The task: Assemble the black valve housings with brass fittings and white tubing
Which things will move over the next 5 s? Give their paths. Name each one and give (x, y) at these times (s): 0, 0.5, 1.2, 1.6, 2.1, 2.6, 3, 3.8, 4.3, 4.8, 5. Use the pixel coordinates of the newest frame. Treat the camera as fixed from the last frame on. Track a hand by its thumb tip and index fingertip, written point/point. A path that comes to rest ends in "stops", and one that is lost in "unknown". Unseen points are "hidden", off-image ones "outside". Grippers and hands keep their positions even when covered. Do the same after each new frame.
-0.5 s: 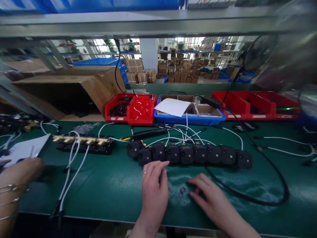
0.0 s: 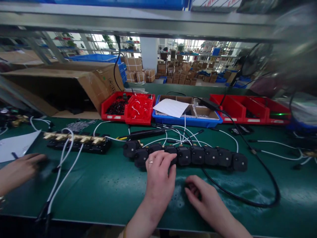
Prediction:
small round metal nut: (190, 188) (200, 157) (194, 153) (193, 152) (193, 152) (193, 152) hidden hidden hidden hidden hidden
left hand: (170, 164)/(177, 156) (190, 162)/(193, 147) (191, 159)/(196, 148) (190, 158)/(196, 148) (190, 157)/(196, 148) (189, 158)/(196, 148) (189, 156)/(195, 147) (189, 161)/(193, 149) (188, 159)/(195, 148) (190, 152)/(196, 147) (190, 152)/(196, 148)
right hand: (188, 189)/(185, 188) (201, 160)/(198, 159) (195, 153)/(197, 158) (195, 151)/(197, 158) (195, 151)/(195, 157) (194, 151)/(196, 157) (194, 151)/(195, 158) (192, 152)/(192, 153) (194, 150)/(194, 155) (195, 152)/(193, 159) (196, 152)/(194, 159)

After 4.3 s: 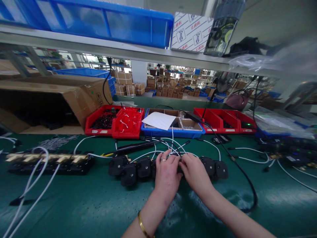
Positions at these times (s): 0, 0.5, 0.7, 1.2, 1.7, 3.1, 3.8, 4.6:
left hand: (176, 171)/(182, 159) (177, 164)/(182, 159) stops

